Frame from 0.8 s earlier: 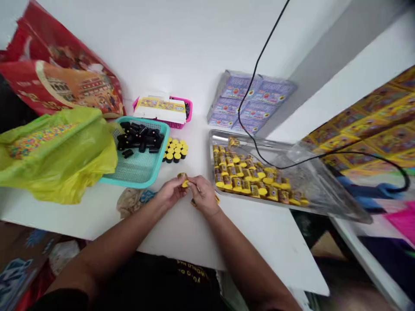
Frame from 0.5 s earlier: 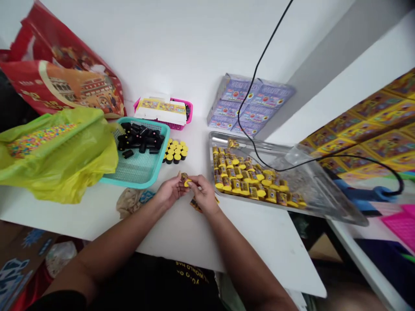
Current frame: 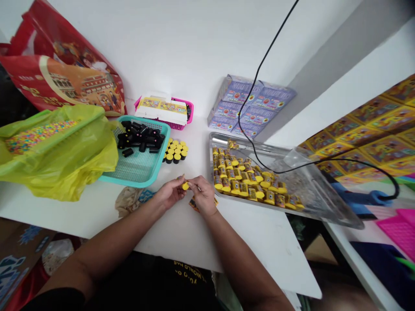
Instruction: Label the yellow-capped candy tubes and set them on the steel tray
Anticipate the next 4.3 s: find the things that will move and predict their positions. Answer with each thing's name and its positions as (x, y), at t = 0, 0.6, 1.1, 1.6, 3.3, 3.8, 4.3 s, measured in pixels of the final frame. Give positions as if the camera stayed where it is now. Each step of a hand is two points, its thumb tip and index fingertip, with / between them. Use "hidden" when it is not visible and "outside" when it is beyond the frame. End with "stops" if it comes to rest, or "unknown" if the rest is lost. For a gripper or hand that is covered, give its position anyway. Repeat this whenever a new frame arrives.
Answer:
yellow-capped candy tube: (185, 185) (182, 189) (182, 187) (181, 187) hidden (236, 211) (264, 166)
left hand: (185, 176)/(185, 181) (186, 174)/(181, 185) (183, 172)/(180, 186) (183, 171)/(178, 185) unknown

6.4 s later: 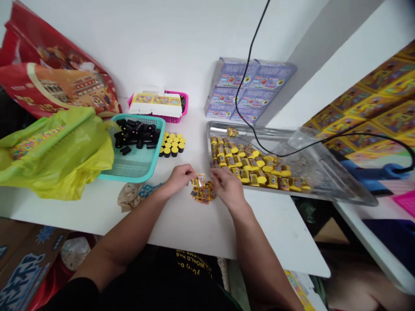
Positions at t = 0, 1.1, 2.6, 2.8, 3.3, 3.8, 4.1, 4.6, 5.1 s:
yellow-capped candy tube: hidden hidden (205, 170) (204, 171) (202, 169) (198, 169) (198, 169) (192, 171) (192, 168)
printed yellow label sleeve: (200, 180) (192, 176) (198, 176) (197, 178) (198, 177) (192, 174) (192, 176) (191, 170) (191, 165)
left hand: (198, 174)/(193, 177) (202, 177)/(192, 177) (204, 178)/(198, 176) (204, 179)/(199, 177) (201, 173)/(198, 173) (196, 164)/(196, 171) (196, 166)/(196, 169) (190, 164)/(192, 163) (189, 162)/(191, 162)
right hand: (210, 176)/(208, 172) (172, 154)/(175, 155) (205, 166)/(214, 167) (204, 167)/(213, 167) (201, 168)/(210, 169) (199, 170)/(204, 167) (192, 173)/(194, 167) (190, 176)/(190, 166) (192, 173)/(192, 164)

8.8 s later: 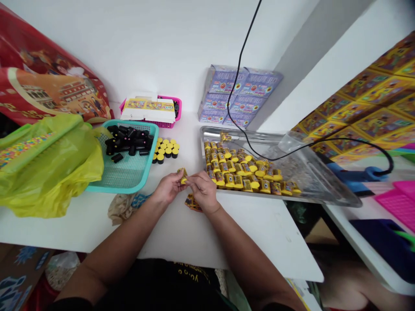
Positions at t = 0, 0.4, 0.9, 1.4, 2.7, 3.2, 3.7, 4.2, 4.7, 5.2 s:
right hand: (189, 181)/(185, 180) (186, 185)/(189, 174) (188, 182)/(188, 171) (189, 181)/(185, 176) (185, 182)/(185, 172) (186, 181)/(185, 173) (188, 180)/(184, 174) (188, 180)/(185, 174) (188, 180)/(185, 177) (188, 179)/(185, 172)

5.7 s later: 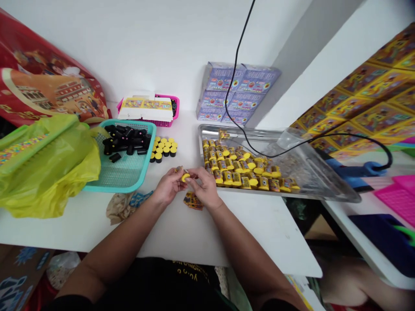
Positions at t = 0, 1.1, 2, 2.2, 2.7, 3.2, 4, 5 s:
right hand: (188, 177)/(185, 175) (186, 180)/(184, 174) (186, 184)/(188, 172) (187, 182)/(190, 166) (189, 181)/(185, 181) (188, 180)/(190, 182) (187, 181)/(184, 178) (186, 179)/(184, 179)

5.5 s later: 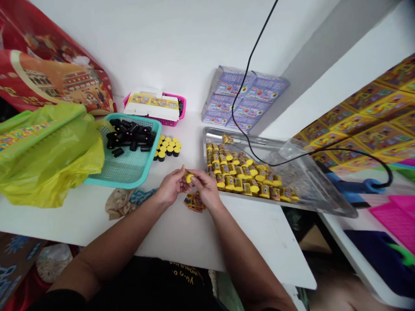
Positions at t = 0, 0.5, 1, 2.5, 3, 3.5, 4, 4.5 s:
left hand: (187, 166)/(188, 175) (190, 168)/(191, 180) (191, 173)/(185, 175) unknown

